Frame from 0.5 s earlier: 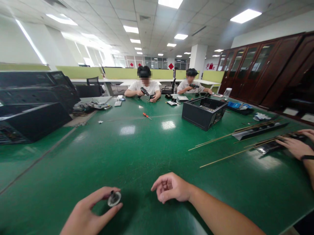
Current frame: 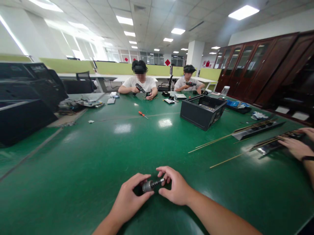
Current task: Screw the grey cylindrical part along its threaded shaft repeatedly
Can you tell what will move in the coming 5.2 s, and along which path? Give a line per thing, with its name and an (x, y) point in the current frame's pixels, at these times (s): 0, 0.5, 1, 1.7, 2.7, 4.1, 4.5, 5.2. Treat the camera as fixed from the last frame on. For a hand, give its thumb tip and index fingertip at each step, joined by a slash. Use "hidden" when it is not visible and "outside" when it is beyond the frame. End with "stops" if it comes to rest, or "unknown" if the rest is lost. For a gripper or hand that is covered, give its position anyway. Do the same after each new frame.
left hand: (152, 190)/(151, 180) (153, 193)/(153, 187) stops
right hand: (161, 193)/(156, 171) (159, 194)/(155, 188) (158, 193)/(156, 189) (158, 192)/(157, 189) stops

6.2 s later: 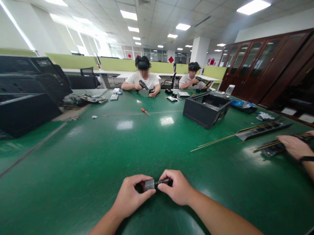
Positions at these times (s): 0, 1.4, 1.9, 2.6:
right hand: (160, 187)/(160, 186) (160, 183)/(161, 183) (161, 179)/(162, 182) (164, 171)/(164, 181)

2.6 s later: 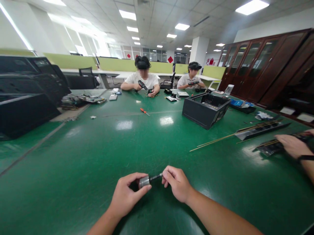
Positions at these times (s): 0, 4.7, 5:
right hand: (163, 171)/(163, 181) (158, 228)/(146, 220) (158, 213)/(149, 200)

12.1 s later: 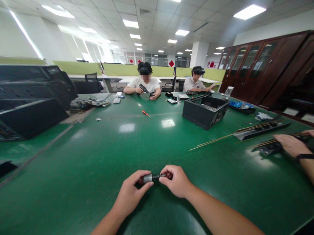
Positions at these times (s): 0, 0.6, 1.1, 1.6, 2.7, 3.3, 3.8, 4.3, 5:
small metal coil spring: (163, 175) (164, 175) (165, 174) (165, 173) (166, 173) (167, 172) (167, 172) (167, 172) (171, 165)
right hand: (161, 179)/(160, 178) (161, 178)/(161, 177) (161, 178)/(161, 177) (161, 178)/(161, 177) (162, 177)/(162, 176) (163, 176)/(163, 175) (164, 176)/(164, 175) (164, 175)/(164, 175) (168, 166)/(169, 168)

